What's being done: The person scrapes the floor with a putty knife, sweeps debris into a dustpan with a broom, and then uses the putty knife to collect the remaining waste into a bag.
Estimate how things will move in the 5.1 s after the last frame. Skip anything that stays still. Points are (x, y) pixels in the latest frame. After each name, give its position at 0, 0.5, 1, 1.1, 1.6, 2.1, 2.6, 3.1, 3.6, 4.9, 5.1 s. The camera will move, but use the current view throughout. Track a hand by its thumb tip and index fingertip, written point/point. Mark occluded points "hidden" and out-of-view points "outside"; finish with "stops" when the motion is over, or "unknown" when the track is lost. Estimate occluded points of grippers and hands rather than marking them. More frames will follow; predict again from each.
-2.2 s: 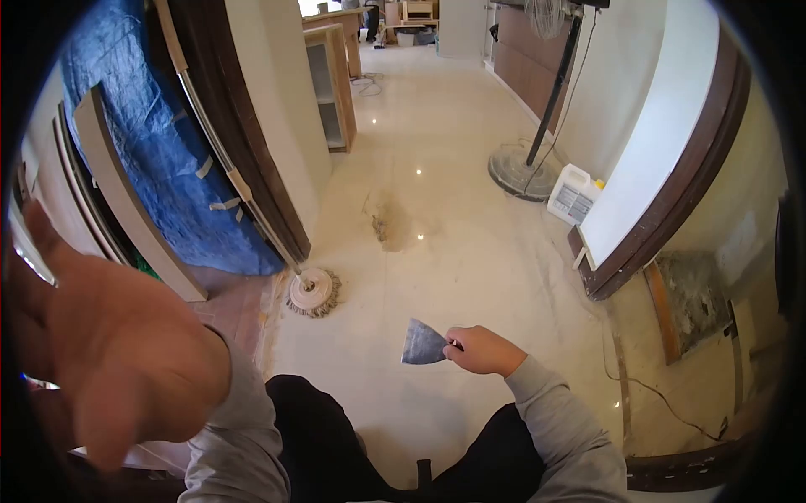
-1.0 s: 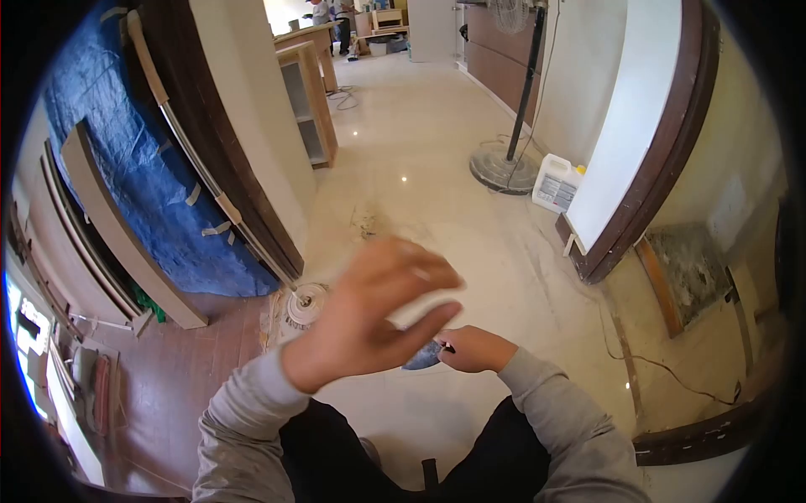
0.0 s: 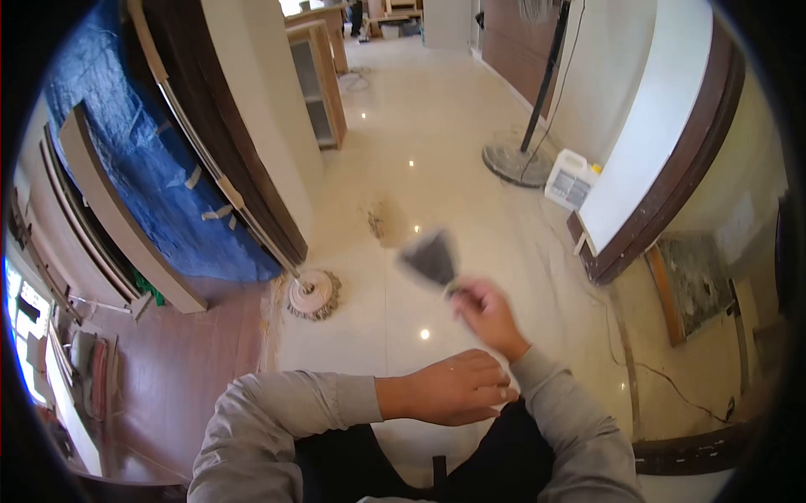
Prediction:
putty knife with black and yellow handle: (438, 269) (511, 242) (519, 243) (521, 244) (511, 248) (483, 249) (493, 254) (487, 256) (468, 268) (486, 303) (471, 263)
left hand: (492, 410)/(515, 391) (468, 414)/(472, 404) (468, 409)/(473, 400) (468, 408)/(472, 399) (471, 333)/(459, 297) (467, 317)/(466, 306) (471, 316)/(473, 297) (461, 297)/(477, 311) (473, 330)/(465, 308) (472, 320)/(456, 342) (458, 287)/(452, 311)
right hand: (457, 307)/(453, 295) (507, 270)/(514, 253) (511, 271)/(517, 256) (512, 270)/(519, 259) (501, 277)/(509, 265) (478, 291)/(484, 271) (470, 299)/(468, 293) (474, 295)/(466, 290) (466, 304)/(465, 281) (523, 270)/(514, 263) (535, 266)/(530, 269)

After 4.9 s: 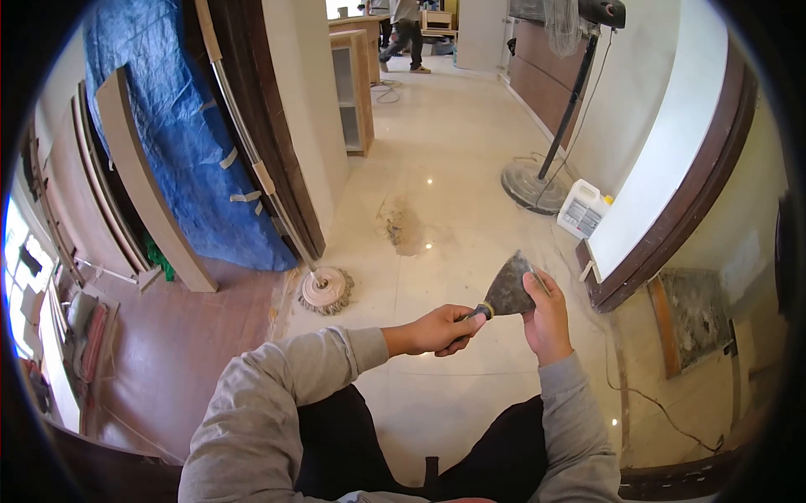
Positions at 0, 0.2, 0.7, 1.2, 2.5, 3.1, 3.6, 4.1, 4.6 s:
putty knife with black and yellow handle: (497, 302) (487, 263) (443, 149) (486, 253) hidden outside outside outside outside
left hand: (484, 315)/(467, 336) (474, 284)/(466, 306) (424, 165)/(421, 159) (464, 225)/(460, 217) unknown
right hand: (533, 275)/(525, 269) (544, 272)/(539, 276) (522, 285)/(523, 277) (504, 283)/(501, 288) unknown

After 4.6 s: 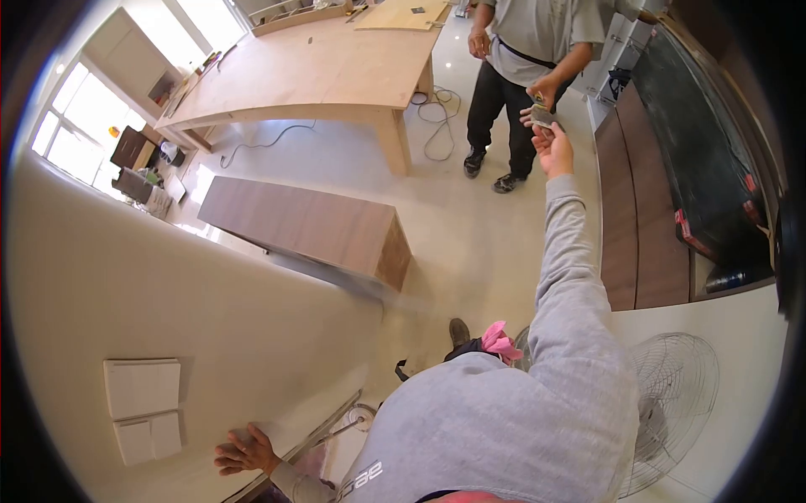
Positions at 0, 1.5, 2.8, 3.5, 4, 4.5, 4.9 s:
left hand: (248, 425)/(225, 432) outside outside outside outside outside outside
right hand: (551, 124)/(543, 121) (417, 435)/(420, 431) outside outside outside outside outside

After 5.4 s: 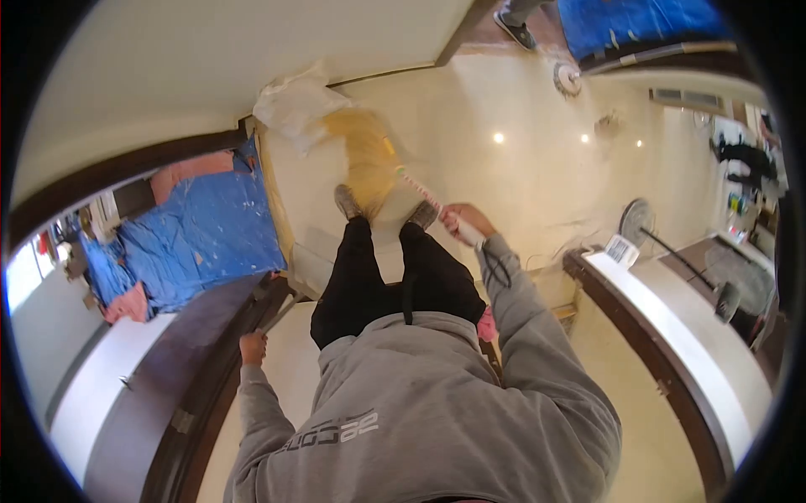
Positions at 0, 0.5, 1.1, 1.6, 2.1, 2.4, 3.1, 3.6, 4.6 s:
straw broom with white handle: (395, 170) (545, 200) (475, 233) (484, 322) (436, 331) (506, 295) (542, 322) (535, 288) (515, 269)
long-handled metal dustpan: (306, 277) (300, 207) (336, 137) (323, 143) (382, 136) (465, 115) (457, 106) (471, 101) (406, 133)
left hand: (259, 329)/(265, 340) (239, 285)/(242, 297) (224, 176)/(221, 191) (243, 156)/(236, 168) (355, 104)/(344, 113) (449, 82)/(433, 92) (479, 59)/(466, 67) (491, 64)/(474, 71) (376, 102)/(363, 114)
right hand: (447, 211)/(444, 214) (539, 225)/(539, 225) (481, 260)/(477, 260) (429, 369)/(427, 360) (412, 332)/(412, 330) (507, 292)/(504, 291) (509, 349)/(508, 351) (526, 266)/(528, 268) (503, 255)/(501, 254)

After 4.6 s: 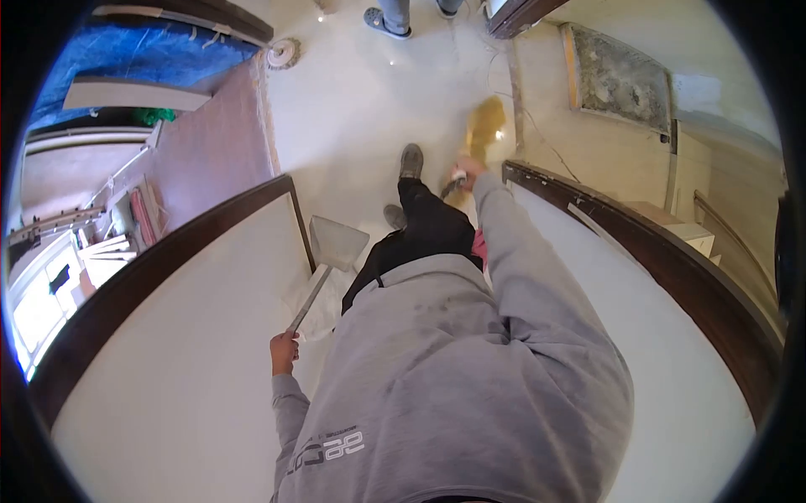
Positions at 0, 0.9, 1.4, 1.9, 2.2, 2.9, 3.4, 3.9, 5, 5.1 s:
straw broom with white handle: (479, 143) (471, 200) (413, 138) (349, 92) (392, 37) outside outside outside outside outside
long-handled metal dustpan: (336, 248) (334, 300) (332, 288) (328, 235) (312, 203) (296, 177) (216, 103) (223, 84) (227, 16) (227, 10)
left hand: (290, 330)/(297, 338) (324, 374)/(332, 377) (327, 361)/(336, 366) (320, 330)/(330, 333) (317, 344)/(332, 344) (279, 253)/(285, 260) (198, 191)/(207, 194) (190, 159)/(197, 163) (175, 71)/(179, 72) (176, 64)/(180, 66)
right hand: (456, 163)/(455, 164) (469, 205)/(471, 207) (448, 182)/(452, 185) (401, 100)/(403, 101) (424, 35)/(423, 38) outside outside outside outside outside

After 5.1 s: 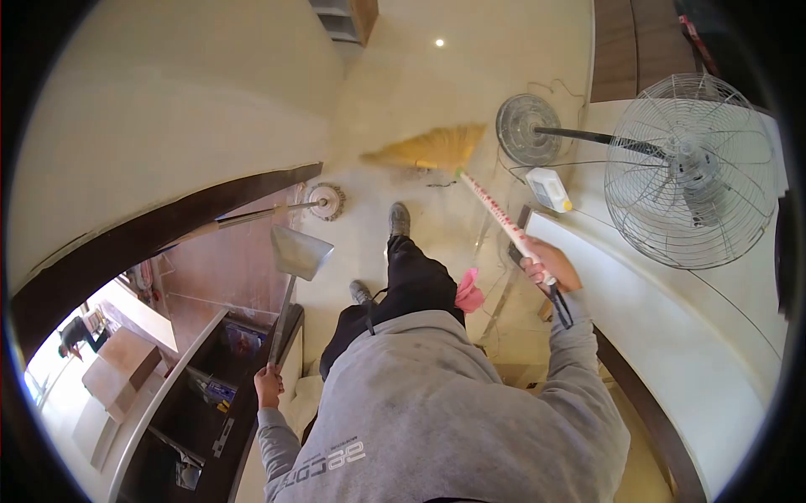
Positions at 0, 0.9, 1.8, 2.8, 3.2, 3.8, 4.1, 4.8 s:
straw broom with white handle: (457, 170) (488, 83) (419, 173) (450, 263) (486, 269) (477, 273) (497, 272) (508, 315)
long-handled metal dustpan: (300, 257) (319, 294) (297, 284) (337, 322) (331, 334) (349, 358) (360, 344) (354, 328)
left hand: (271, 363)/(279, 370) (284, 385)/(291, 394) (273, 376)/(280, 381) (292, 400)/(297, 405) (297, 411)/(302, 414) (309, 424)/(314, 429) (313, 418)/(318, 422) (302, 402)/(306, 408)
right hand: (528, 239)/(520, 240) (475, 137)/(488, 124) (459, 262)/(461, 233) (487, 327)/(481, 306) (498, 345)/(503, 324) (488, 340)/(491, 316) (503, 349)/(509, 329) (505, 380)/(513, 359)

